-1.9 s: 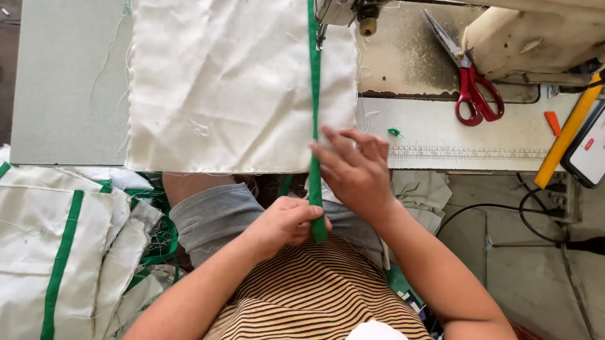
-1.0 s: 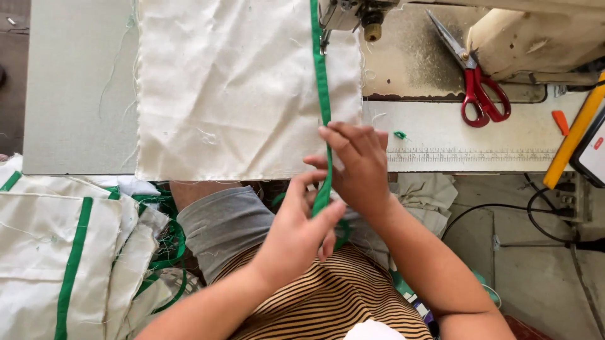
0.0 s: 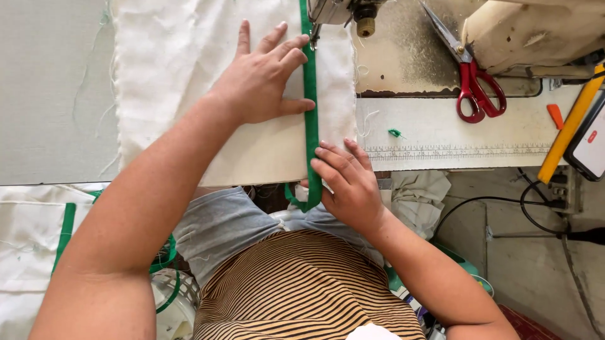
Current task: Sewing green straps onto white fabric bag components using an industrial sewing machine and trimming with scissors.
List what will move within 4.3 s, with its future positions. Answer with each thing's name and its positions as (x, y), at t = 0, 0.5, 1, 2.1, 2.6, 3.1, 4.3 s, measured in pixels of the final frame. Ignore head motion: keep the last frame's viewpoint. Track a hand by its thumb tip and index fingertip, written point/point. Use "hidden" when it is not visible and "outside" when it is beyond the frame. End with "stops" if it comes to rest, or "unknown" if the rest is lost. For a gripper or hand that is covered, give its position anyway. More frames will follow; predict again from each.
white fabric panel: (234, 80) (234, 86) (230, 76) (229, 9) (220, 2) (229, 49) (229, 49)
green strap: (310, 104) (310, 116) (308, 101) (310, 75) (309, 56) (305, 65) (310, 90)
yellow ruler: (571, 126) (571, 126) (571, 126) (571, 126) (571, 126) (571, 126) (567, 139)
left hand: (314, 106)/(301, 63) (312, 112)/(301, 57) (312, 121)/(303, 53) (310, 60)/outside (312, 62)/outside (331, 168)/(315, 101) (276, 116)/(263, 84)
right hand: (303, 180)/(312, 164) (324, 186)/(312, 179) (308, 174)/(315, 172) (309, 112)/(311, 98) (310, 120)/(311, 99) (538, 120)/(550, 110) (541, 169)/(576, 154)

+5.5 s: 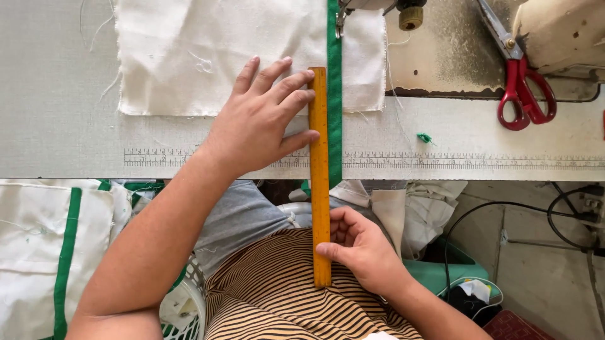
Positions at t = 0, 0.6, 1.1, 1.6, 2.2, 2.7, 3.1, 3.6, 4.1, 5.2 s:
white fabric panel: (251, 47) (251, 47) (251, 47) (251, 47) (251, 47) (251, 47) (251, 47) (251, 47) (263, 21) outside
green strap: (335, 94) (335, 94) (335, 94) (335, 94) (335, 94) (335, 94) (335, 94) (335, 94) (337, 90) (337, 74)
yellow ruler: (320, 177) (320, 178) (317, 187) (315, 184) (317, 182) (317, 186) outside outside stops
orange tailor's chalk: (603, 125) (603, 125) outside (348, 62) (331, 68) (593, 136) stops
left hand: (320, 134)/(311, 97) (322, 135)/(320, 95) (319, 137)/(330, 103) (320, 141)/(332, 103) (320, 136)/(332, 103) (318, 142)/(328, 92) (302, 129)/(302, 93) (327, 83)/(319, 48) (338, 94)/(325, 50) (343, 55)/outside
right hand: (317, 247)/(319, 225) (324, 262)/(323, 219) outside (350, 63)/(348, 59) (342, 68)/(333, 65) (521, 170)/(534, 171) (572, 208)/(577, 199) (453, 131)/(463, 112) (338, 150)/(340, 119) (344, 118)/(341, 78)

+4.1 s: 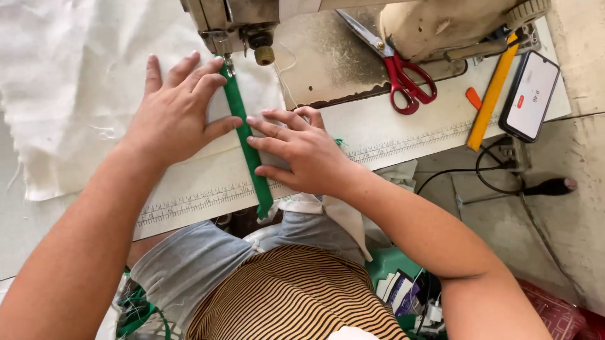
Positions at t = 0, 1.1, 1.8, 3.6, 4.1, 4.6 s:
white fabric panel: (137, 80) (117, 48) (106, 68) (138, 131) (142, 129) (149, 131)
green strap: (240, 118) (235, 105) (217, 73) (241, 59) (241, 61) (203, 68)
left hand: (241, 121)/(220, 86) (233, 87)/(220, 37) unknown
right hand: (256, 171)/(251, 143) (250, 142)/(238, 108) (269, 201)/(259, 181) unknown

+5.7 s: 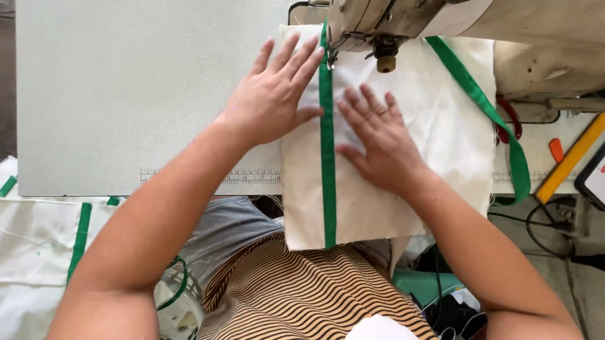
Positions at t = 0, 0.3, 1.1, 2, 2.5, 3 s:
white fabric panel: (388, 137) (389, 141) (385, 124) (386, 101) (388, 78) (385, 85)
green strap: (327, 137) (326, 143) (327, 136) (327, 110) (326, 88) (326, 88)
left hand: (328, 117)/(319, 58) (333, 110)/(311, 39) (329, 132)/(324, 73) (331, 181)/(324, 128) (330, 146)/(324, 91) (331, 157)/(325, 112)
right hand: (336, 150)/(340, 102) (329, 164)/(332, 116) (328, 163)/(328, 117) (335, 189)/(331, 155) (333, 155)/(328, 119) (339, 182)/(332, 166)

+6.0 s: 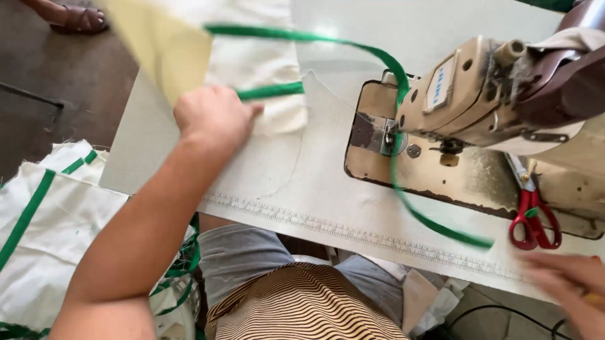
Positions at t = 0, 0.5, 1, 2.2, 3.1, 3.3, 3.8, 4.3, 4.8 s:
white fabric panel: (222, 52) (188, 124) (192, 127) (179, 145) (170, 150) (170, 148) (174, 145) (166, 153) (170, 154)
green strap: (312, 38) (287, 103) (279, 108) (283, 126) (244, 133) (243, 131) (243, 130) (245, 136) (239, 138)
red-handled scissors: (529, 198) (526, 198) (518, 221) (526, 207) (361, 264) (325, 270) (368, 221) (320, 232) (346, 230)
left hand: (265, 99)/(224, 100) (298, 163)/(280, 113) (241, 232)/(247, 187) (293, 199)/(294, 152) (279, 189)/(281, 187) (271, 179)/(275, 182) (292, 193)/(284, 189) (294, 201)/(281, 149) (289, 212)/(278, 158)

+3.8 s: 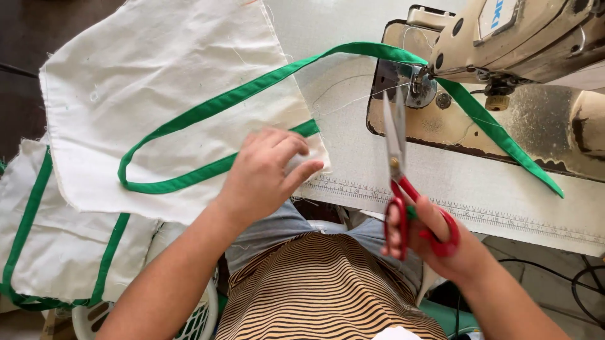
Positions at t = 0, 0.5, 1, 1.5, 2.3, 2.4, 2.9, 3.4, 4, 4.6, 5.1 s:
white fabric panel: (180, 106) (171, 118) (175, 118) (181, 115) (196, 126) (196, 126) (339, 126) (328, 160) (344, 177) (388, 201) (397, 219)
green strap: (255, 85) (255, 95) (250, 97) (266, 47) (193, 105) (188, 105) (277, 188) (297, 211) (314, 220) (354, 267) (354, 262)
red-handled scissors: (399, 181) (345, 195) (369, 192) (572, 152) (572, 146) stops
left hand: (314, 155)/(304, 151) (314, 164)/(296, 108) (310, 177)/(295, 118) (285, 111)/(231, 70) (309, 155)/(270, 104) (315, 164)/(275, 115) (316, 177)/(306, 114) (288, 145)/(268, 115) (292, 232)/(281, 249) (339, 233)/(374, 239) (375, 262)/(398, 242)
right hand: (419, 203)/(389, 231) (348, 222)/(357, 242) (370, 225)/(381, 236) (553, 186)/(578, 178) (322, 144)/(326, 93) (378, 165)/(360, 130) (470, 94)/(469, 96) (423, 194)/(433, 167) (325, 267)/(340, 250) (440, 288)/(444, 275) (371, 300)/(363, 270)

